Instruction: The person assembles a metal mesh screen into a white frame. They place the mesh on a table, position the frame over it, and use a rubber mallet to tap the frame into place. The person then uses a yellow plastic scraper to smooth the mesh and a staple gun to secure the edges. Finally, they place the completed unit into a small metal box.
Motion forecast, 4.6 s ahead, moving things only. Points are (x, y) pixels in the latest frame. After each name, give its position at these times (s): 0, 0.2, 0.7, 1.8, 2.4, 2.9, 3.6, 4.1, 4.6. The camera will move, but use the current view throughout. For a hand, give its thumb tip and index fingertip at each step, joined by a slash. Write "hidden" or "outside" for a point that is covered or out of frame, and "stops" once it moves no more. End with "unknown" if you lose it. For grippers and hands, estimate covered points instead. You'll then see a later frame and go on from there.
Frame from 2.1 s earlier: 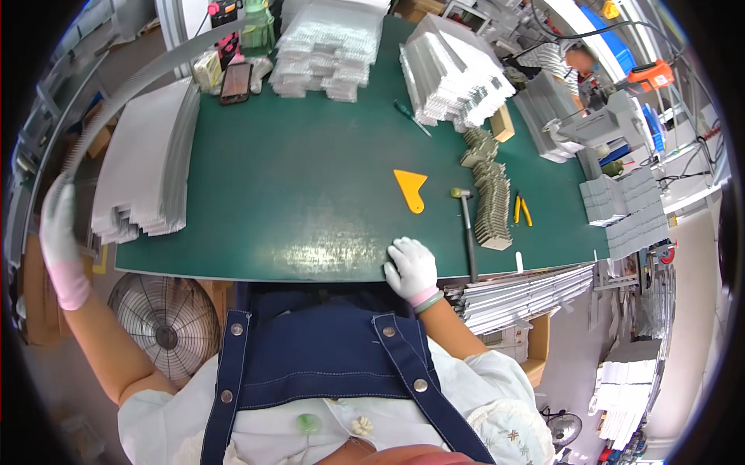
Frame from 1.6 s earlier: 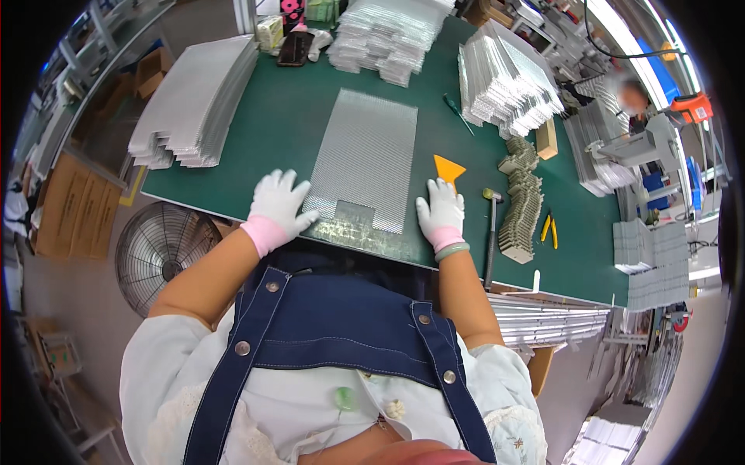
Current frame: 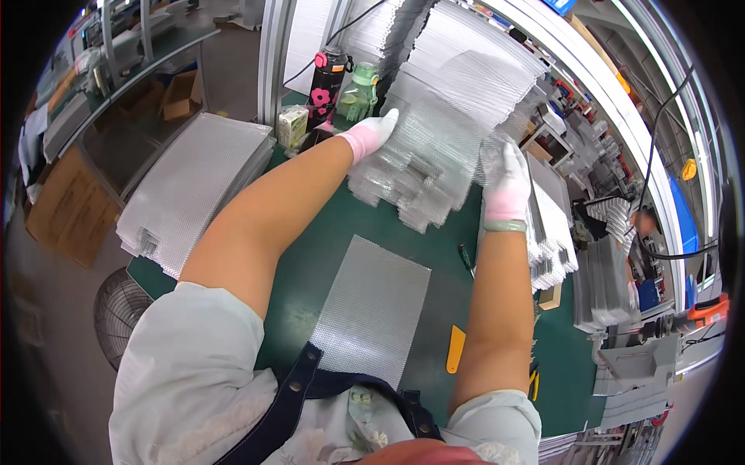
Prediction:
shiny notched metal mesh sheet: (448, 134) (519, 137) (426, 291) (367, 320) stops
coarse notched metal mesh sheet: (542, 221) (542, 221) (542, 221) (542, 221) (542, 221) (546, 204) stops
left hand: (397, 115)/(385, 129) (387, 134)/(379, 119) (364, 299)/(354, 273) (324, 341)/(309, 320) (324, 358)/(329, 323) (328, 364)/(328, 328) stops
right hand: (495, 151)/(503, 143) (524, 161)/(522, 151) (462, 333)/(456, 327) (393, 360)/(414, 357) (451, 309)/(452, 315) (527, 221)/(546, 227) (539, 218)/(564, 218) (529, 217)/(550, 223) (534, 206)/(545, 208)

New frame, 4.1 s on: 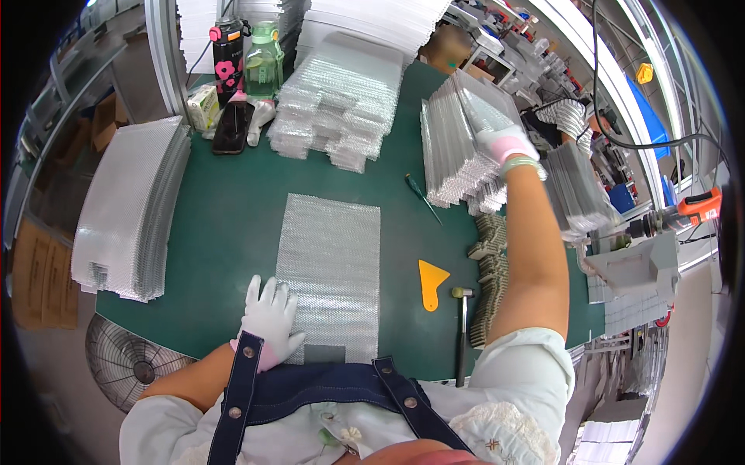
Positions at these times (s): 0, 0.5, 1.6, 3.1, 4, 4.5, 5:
coarse notched metal mesh sheet: (489, 116) (494, 119) (493, 123) (333, 266) (334, 275) stops
left hand: (301, 335)/(291, 297) (303, 334)/(293, 295) (296, 331)/(288, 292) (280, 320)/(280, 280) (296, 296)/(276, 287) (293, 294)/(274, 282) (290, 292)/(270, 273)
right hand: (481, 135)/(506, 139) (483, 122)/(498, 124) (524, 152)/(534, 158) (402, 354)/(438, 319) (368, 322)/(388, 311) (367, 319)/(388, 312) (362, 317)/(386, 299)

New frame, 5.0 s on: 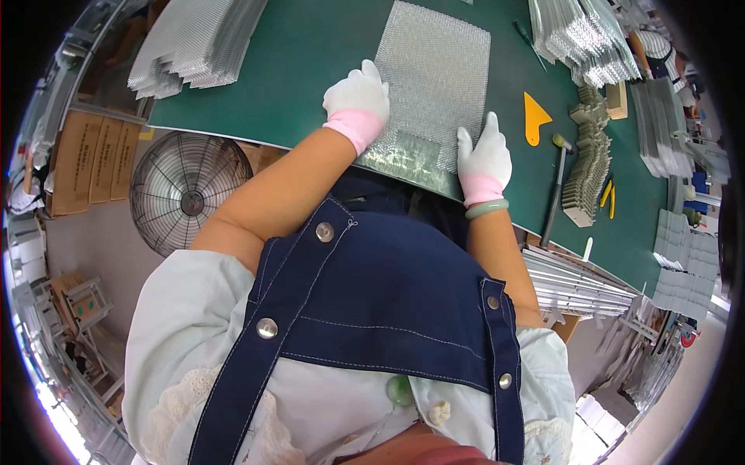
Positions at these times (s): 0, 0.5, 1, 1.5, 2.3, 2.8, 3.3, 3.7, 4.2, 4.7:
coarse notched metal mesh sheet: (431, 84) (421, 87) (421, 87) (421, 87) (430, 93) (424, 101) stops
gray-green plastic latch: (579, 216) (579, 216) (585, 209) (530, 246) (422, 198) (408, 199) (404, 195) (406, 193) (404, 191) (402, 188)
left hand: (384, 87)/(363, 67) (376, 107)/(373, 70) (364, 107)/(369, 71) (350, 184)/(358, 148) (379, 150)/(382, 173) (363, 153)/(368, 167) (367, 157)/(374, 160) (371, 162)/(375, 162) (372, 161)/(375, 161) (375, 168)/(382, 170)
right hand: (460, 129)/(486, 118) (508, 136)/(521, 120) (566, 206)/(576, 207) (552, 226)/(556, 214) (439, 214)/(427, 201) (424, 216)/(418, 204) (422, 210)/(413, 200) (424, 208)/(416, 198) (422, 208)/(415, 197) (417, 204)/(412, 195)

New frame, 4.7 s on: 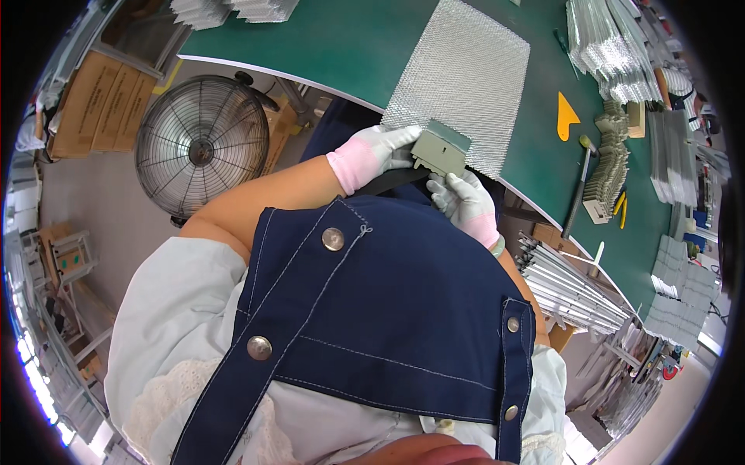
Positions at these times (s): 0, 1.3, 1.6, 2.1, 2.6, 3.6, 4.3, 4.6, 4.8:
coarse notched metal mesh sheet: (461, 84) (472, 87) (473, 89) (471, 91) (470, 89) (471, 86) (473, 88) (471, 100) (469, 104)
gray-green plastic latch: (439, 155) (448, 149) (449, 151) (466, 154) (467, 153) (472, 139) (469, 146) (463, 159) (461, 167)
left hand: (416, 130)/(419, 136) (455, 115)/(480, 97) (452, 121)/(479, 103) (464, 123)/(483, 100) (463, 123)/(482, 103) (454, 25)/(441, 14) (460, 106)/(477, 87) (455, 118)/(475, 101) (452, 127)/(471, 107)
right hand: (451, 175)/(444, 167) (449, 160)/(431, 169) (448, 155)/(432, 161) (455, 171)/(448, 182) (463, 161)/(456, 156) (528, 107)/(547, 100) (466, 147)/(437, 151) (463, 156)/(443, 160) (465, 163)/(447, 164)

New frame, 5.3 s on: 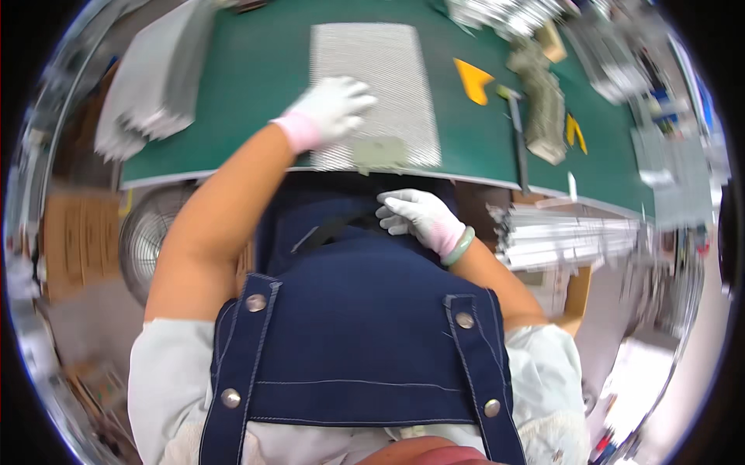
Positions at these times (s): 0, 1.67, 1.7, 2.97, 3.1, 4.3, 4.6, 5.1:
white folding metal frame strip: hidden (553, 215) (555, 214) (495, 210) (465, 220) (373, 220) (367, 239) (383, 228)
left hand: (354, 120)/(373, 99) (501, 185)/(503, 185) (502, 188)/(504, 186) (436, 176)/(455, 177) (384, 175)/(413, 182) (300, 134)/(292, 136) (310, 189)/(300, 196) (308, 188)/(315, 197)
right hand: (388, 199)/(380, 199) (585, 220)/(574, 216) (593, 226)/(585, 222) (583, 195)/(576, 207) (570, 207)/(584, 223) (428, 143)/(443, 113) (417, 192)/(435, 170) (434, 182)/(439, 171)

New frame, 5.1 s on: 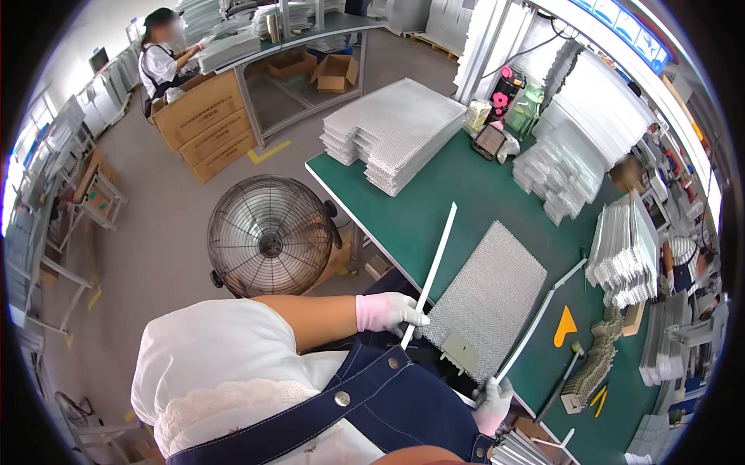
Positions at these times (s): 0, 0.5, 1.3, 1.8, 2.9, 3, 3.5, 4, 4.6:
coarse notched metal mesh sheet: (485, 299) (491, 296) (485, 299) (484, 302) (478, 308) (473, 310) (474, 314) stops
gray-green plastic latch: (460, 352) (463, 348) (463, 345) (462, 347) (456, 343) (452, 345) (453, 353) (446, 361) (447, 364)
white folding metal frame strip: (440, 381) (441, 376) (431, 371) (429, 373) (438, 353) (435, 356) (439, 361) (427, 370) (426, 374)
left hand: (430, 320)/(423, 327) (435, 314)/(429, 323) (428, 311)/(433, 306) (433, 315)/(432, 311) (434, 306)/(434, 303) (432, 310)/(431, 306) (436, 315)/(438, 317) (428, 311)/(421, 298) (446, 297)/(444, 301)
right hand: (493, 380)/(500, 375) (483, 379)/(485, 376) (491, 371)/(487, 365) (489, 372)/(485, 371) (489, 364)/(482, 359) (489, 362)/(484, 357) (491, 365)/(488, 358) (491, 370)/(483, 365) (500, 364)/(492, 356)

